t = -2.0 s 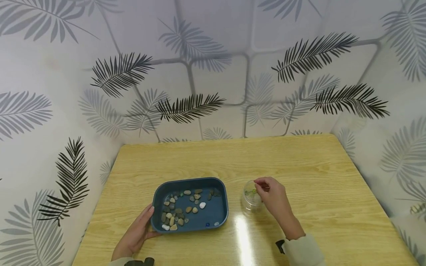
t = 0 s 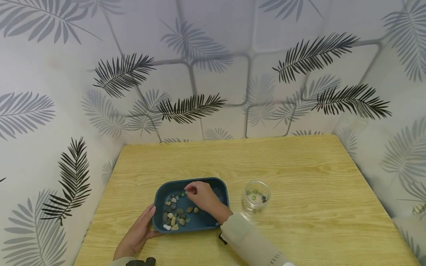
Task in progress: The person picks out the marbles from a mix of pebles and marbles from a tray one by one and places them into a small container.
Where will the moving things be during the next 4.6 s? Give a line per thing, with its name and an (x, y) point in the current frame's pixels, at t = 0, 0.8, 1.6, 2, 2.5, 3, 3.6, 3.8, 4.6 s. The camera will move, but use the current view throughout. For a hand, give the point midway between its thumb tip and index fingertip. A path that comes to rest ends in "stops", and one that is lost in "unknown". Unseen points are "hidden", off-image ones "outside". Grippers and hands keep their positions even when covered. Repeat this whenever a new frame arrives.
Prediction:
green glass marble: (183, 195) hidden hidden hidden hidden hidden (183, 195) (191, 194) (254, 184)
right hand: (189, 187) (184, 189) (184, 191) (183, 192) (183, 194) (182, 194) (187, 191) (194, 189) (248, 180)

